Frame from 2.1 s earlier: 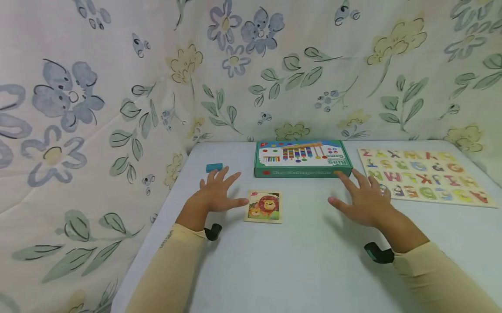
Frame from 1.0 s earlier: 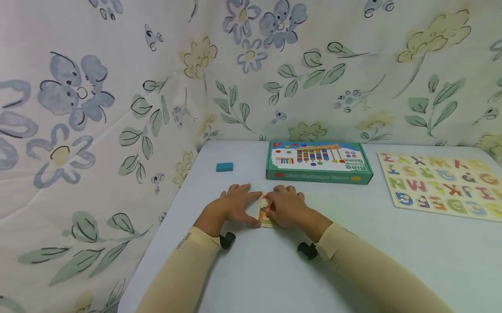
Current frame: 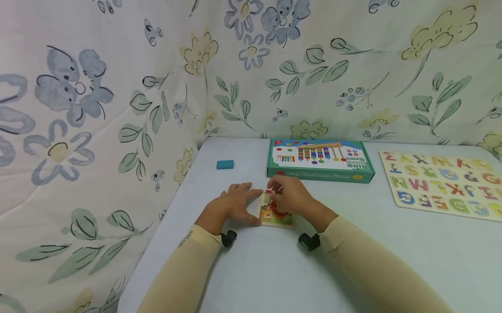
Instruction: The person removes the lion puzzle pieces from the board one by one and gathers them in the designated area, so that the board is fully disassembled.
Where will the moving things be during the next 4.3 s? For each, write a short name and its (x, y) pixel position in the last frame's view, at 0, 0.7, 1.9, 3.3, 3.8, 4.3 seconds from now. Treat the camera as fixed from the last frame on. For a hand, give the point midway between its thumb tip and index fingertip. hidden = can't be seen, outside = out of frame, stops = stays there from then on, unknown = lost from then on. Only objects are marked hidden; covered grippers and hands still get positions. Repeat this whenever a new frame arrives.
cream puzzle piece with red logo: (270, 192) (308, 204) hidden (307, 203) stops
puzzle piece with top of lion mane: (279, 201) (279, 201) (275, 198) (327, 204) hidden hidden
right hand: (269, 195) (306, 204) (270, 201) (321, 202) (282, 207) (282, 205)

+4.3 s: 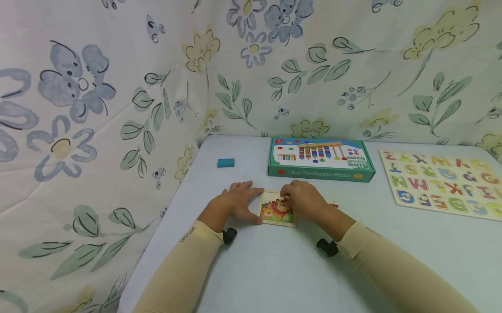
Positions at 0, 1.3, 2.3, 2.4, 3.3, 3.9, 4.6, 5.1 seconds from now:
puzzle corner piece with mane edge and dark patch: (287, 198) (351, 208) stops
puzzle piece with green leaves and cub's head: (267, 206) (267, 206) (267, 205) (267, 205) (265, 203) (308, 216) hidden hidden
right hand: (283, 203) (350, 208) (263, 208) (263, 208) (265, 205) (308, 214) (296, 209) (270, 209)

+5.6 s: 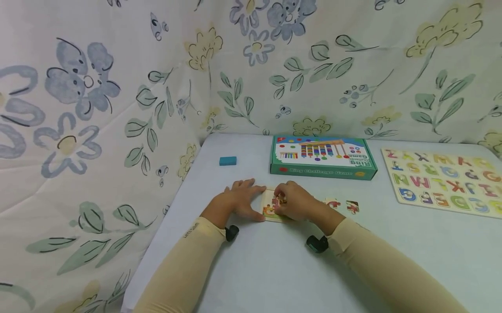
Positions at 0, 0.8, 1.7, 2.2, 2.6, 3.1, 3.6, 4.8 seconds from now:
red-brown lion mane center puzzle piece: (279, 201) (323, 205) (329, 217) stops
puzzle piece with part of lion face: (289, 206) (289, 206) (289, 206) (289, 206) (288, 204) (336, 207) (353, 222) hidden
right hand: (274, 205) (320, 204) (321, 210) (286, 206) (290, 207) (337, 213) (357, 229) (287, 215)

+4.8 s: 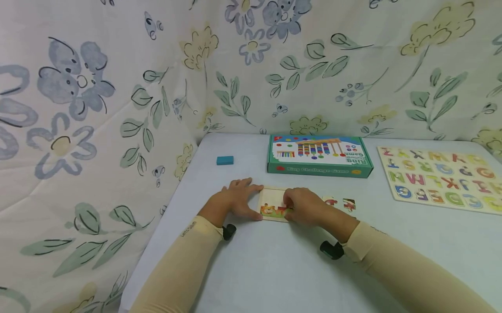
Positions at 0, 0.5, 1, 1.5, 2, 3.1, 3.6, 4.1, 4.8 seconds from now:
green grass corner puzzle piece: (285, 213) (287, 209) (320, 208) (353, 239) (352, 243) (352, 243) (352, 243) hidden hidden
puzzle piece with lion body and grass: (276, 212) (276, 212) (276, 212) (276, 212) (276, 212) (276, 210) (314, 222) (325, 237) (323, 237)
right hand: (285, 213) (281, 212) (318, 212) (352, 240) (338, 229) (276, 211) (314, 227) (327, 239) (277, 212)

